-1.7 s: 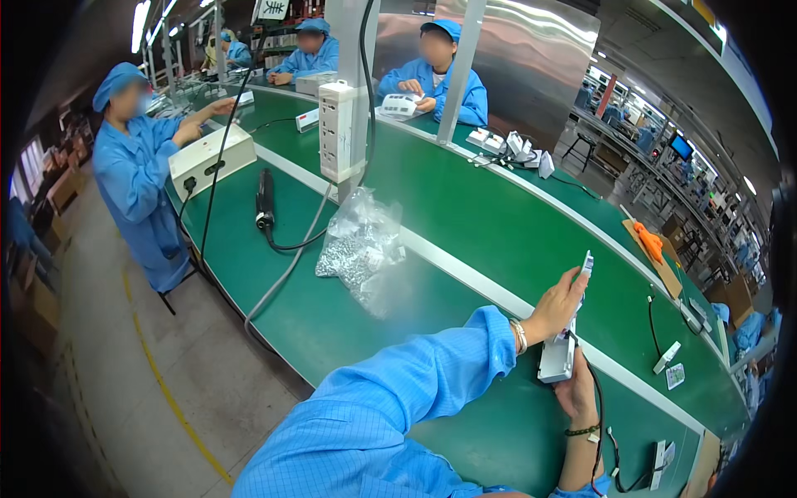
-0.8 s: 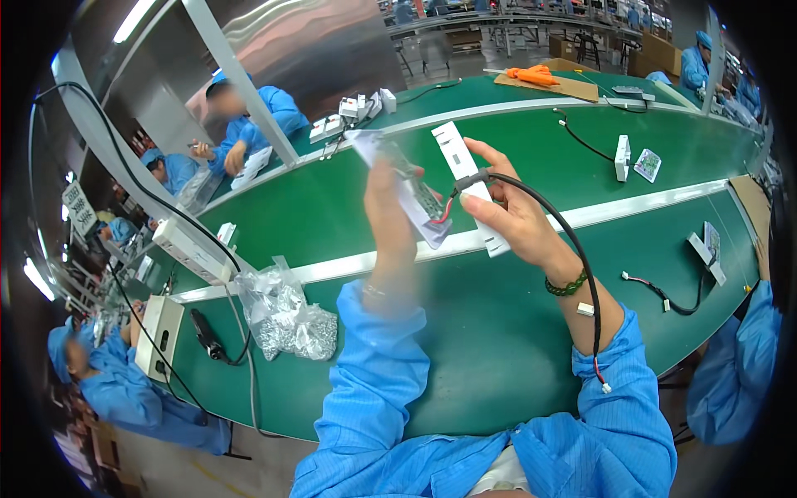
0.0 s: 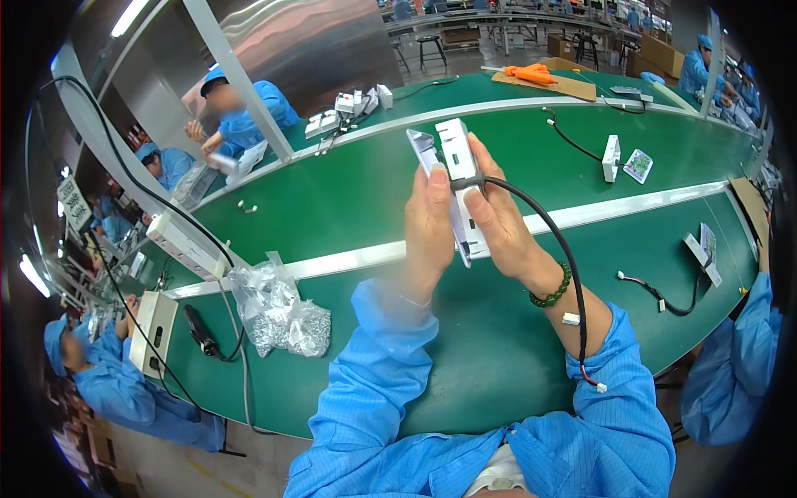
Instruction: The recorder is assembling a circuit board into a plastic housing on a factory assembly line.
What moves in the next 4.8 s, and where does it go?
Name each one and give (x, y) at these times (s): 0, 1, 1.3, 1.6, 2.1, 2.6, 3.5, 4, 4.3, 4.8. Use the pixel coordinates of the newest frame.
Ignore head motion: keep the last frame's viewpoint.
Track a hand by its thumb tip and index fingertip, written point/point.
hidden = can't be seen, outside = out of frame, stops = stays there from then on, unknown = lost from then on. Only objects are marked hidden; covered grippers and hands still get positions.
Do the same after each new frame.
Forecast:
white plastic housing with circuit board and black cable: (458, 189) (469, 201) (472, 194) (477, 187) (482, 188) (483, 187) (473, 189) (476, 196) (479, 195) (486, 189)
left hand: (433, 170)/(450, 155) (450, 180)/(464, 157) (452, 172)/(444, 145) (458, 173)/(436, 139) (469, 173)/(436, 134) (474, 174)/(435, 130) (453, 172)/(431, 134) (454, 175)/(445, 142) (465, 180)/(448, 145) (438, 171)/(452, 152)
right hand: (469, 195)/(472, 144) (481, 198)/(477, 152) (476, 192)/(476, 147) (477, 193)/(482, 137) (483, 193)/(487, 138) (487, 188)/(488, 137) (475, 193)/(478, 135) (482, 189)/(482, 141) (487, 184)/(477, 143) (505, 164)/(488, 136)

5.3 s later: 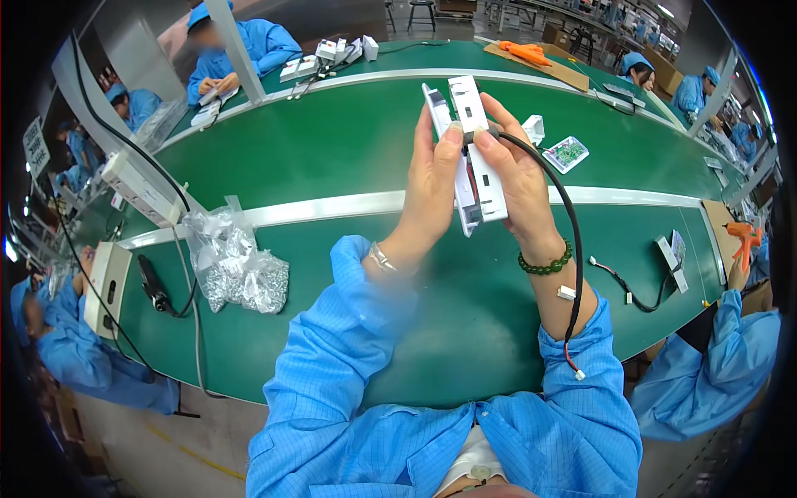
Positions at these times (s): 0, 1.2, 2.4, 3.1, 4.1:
white plastic housing with circuit board and black cable: (470, 153) (429, 172) (523, 257) (568, 238) (605, 238)
left hand: (448, 129)/(440, 103) (472, 147)/(438, 104) (524, 270)/(505, 210) (503, 241)/(499, 198) (499, 250)/(496, 198)
right hand: (481, 136)/(479, 103) (506, 158)/(481, 105) (556, 136)/(521, 162) (594, 128)/(555, 152) (671, 182)/(594, 144)

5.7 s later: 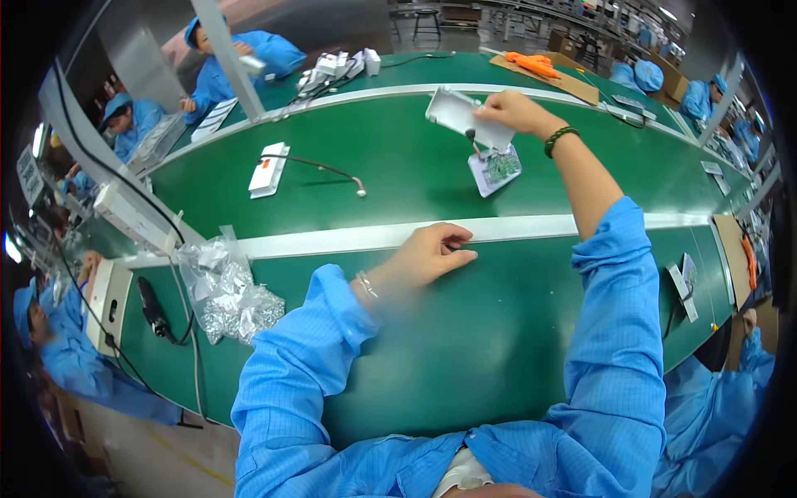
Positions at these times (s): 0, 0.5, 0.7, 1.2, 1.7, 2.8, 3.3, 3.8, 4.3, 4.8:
white plastic housing with circuit board and black cable: (474, 127) (580, 120) (568, 159) (508, 197) (482, 237) (488, 228) (493, 233) (494, 239) (501, 238) (507, 237)
left hand: (474, 261)/(470, 238) (485, 262)/(456, 217) (537, 251)/(520, 200) (381, 163)/(404, 147) (465, 210)/(487, 204) (471, 198)/(465, 158) (481, 204)/(476, 163) (481, 206)/(490, 167) (498, 206)/(481, 163) (513, 215)/(483, 164)
right hand: (474, 123)/(490, 124) (603, 101)/(566, 94) (604, 154)/(550, 133) (543, 220)/(512, 174) (505, 246)/(477, 232) (502, 207)/(506, 151) (510, 201)/(499, 153) (512, 211)/(508, 151) (519, 207)/(528, 147) (530, 213)/(543, 144)

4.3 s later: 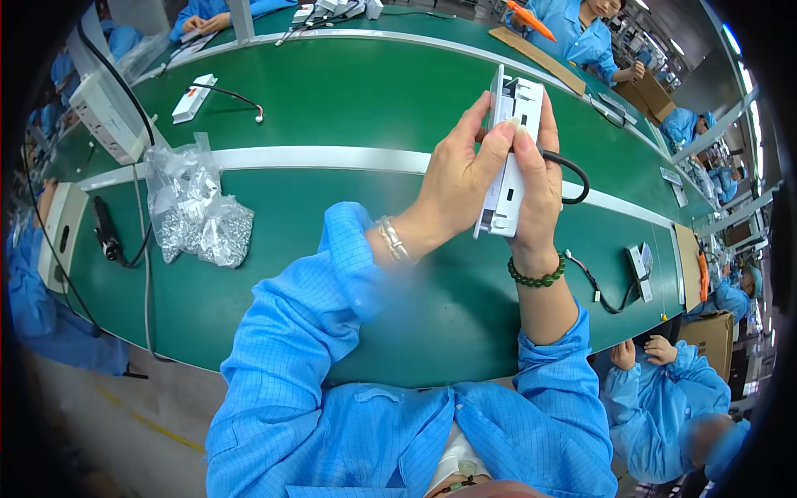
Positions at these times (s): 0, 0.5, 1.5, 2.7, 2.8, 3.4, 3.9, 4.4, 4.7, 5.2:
white plastic housing with circuit board and black cable: (511, 156) (527, 152) (439, 186) (439, 178) (445, 175) (451, 176) (451, 176) (482, 186) (468, 183) (460, 178)
left hand: (509, 129)/(488, 99) (525, 138)/(490, 99) (499, 212)/(492, 196) (507, 264)/(498, 252) (515, 276)/(507, 260) (527, 316)/(516, 291) (521, 301)/(500, 286) (544, 299)/(529, 292) (537, 294)/(520, 290) (533, 292)/(517, 288)
right hand: (527, 135)/(535, 94) (538, 140)/(551, 94) (596, 212)/(564, 239) (585, 164)/(548, 199) (608, 177)/(557, 205) (633, 217)/(578, 221) (613, 207)/(562, 210) (637, 219)/(590, 212) (617, 206)/(580, 208) (605, 192)/(572, 193)

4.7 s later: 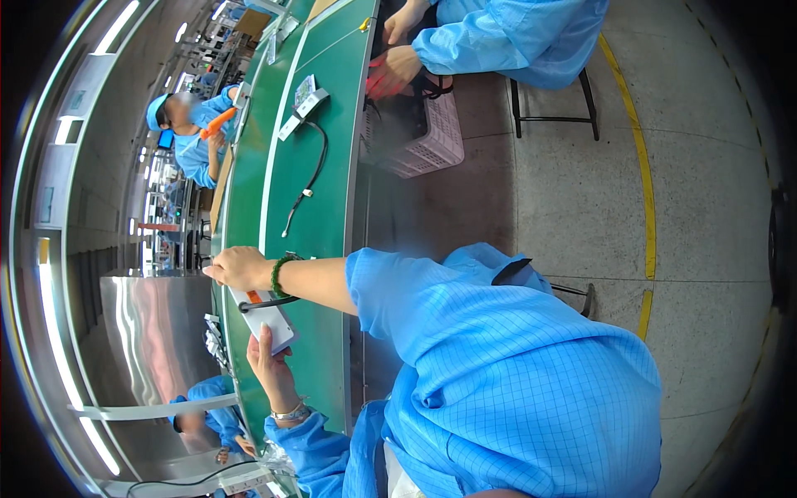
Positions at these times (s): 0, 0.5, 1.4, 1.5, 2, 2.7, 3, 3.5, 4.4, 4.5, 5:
white plastic housing with circuit board and black cable: (263, 316) (263, 320) (279, 323) (289, 310) (281, 289) (252, 355) (258, 379) stops
white plastic housing with circuit board and black cable: (303, 110) (303, 110) (303, 110) (303, 110) (303, 110) (303, 110) (303, 110) (285, 127) (241, 347) (238, 349) (215, 343)
left hand: (261, 327)/(270, 328) (260, 331)/(269, 331) (279, 327)/(279, 328) (290, 325)/(289, 327) (277, 320)/(278, 321) (244, 354)/(231, 366) (257, 346)/(242, 346) (263, 337)/(249, 331) (217, 332)/(221, 328) (212, 339)/(219, 329) (205, 349)/(218, 334)
right hand: (206, 271)/(225, 284) (207, 277)/(223, 285) (229, 291)/(233, 287) (229, 289)/(249, 294) (208, 282)/(233, 287) (279, 98)/(309, 53) (298, 81)/(333, 63) (265, 127)/(278, 106) (264, 320)/(290, 323) (273, 326)/(297, 336) (219, 327)/(214, 307)

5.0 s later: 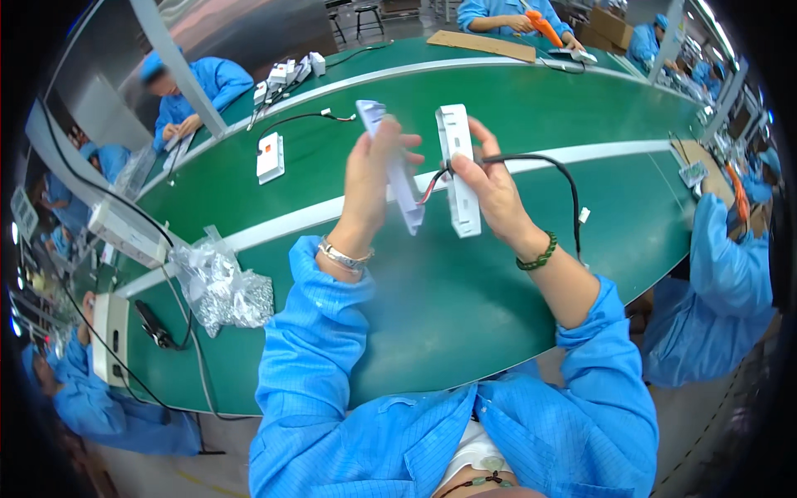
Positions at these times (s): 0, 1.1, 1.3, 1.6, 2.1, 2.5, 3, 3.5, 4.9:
white plastic housing with circuit board and black cable: (448, 171) (402, 165) (401, 165) (400, 164) (384, 174) (409, 180) (465, 212) (502, 165) (468, 155)
left hand: (385, 122)/(400, 130) (399, 127)/(415, 118) (394, 125)/(418, 117) (403, 122)/(404, 107) (412, 139)/(403, 107) (441, 151)/(409, 105) (480, 195)/(475, 168) (484, 226)/(468, 179) (468, 201)/(450, 174)
right hand: (458, 159)/(458, 124) (427, 138)/(425, 109) (428, 141)/(426, 109) (430, 137)/(435, 98) (436, 192)/(429, 100) (421, 215)/(432, 120) (495, 113)/(459, 161) (539, 93)/(508, 125) (492, 130)/(463, 144)

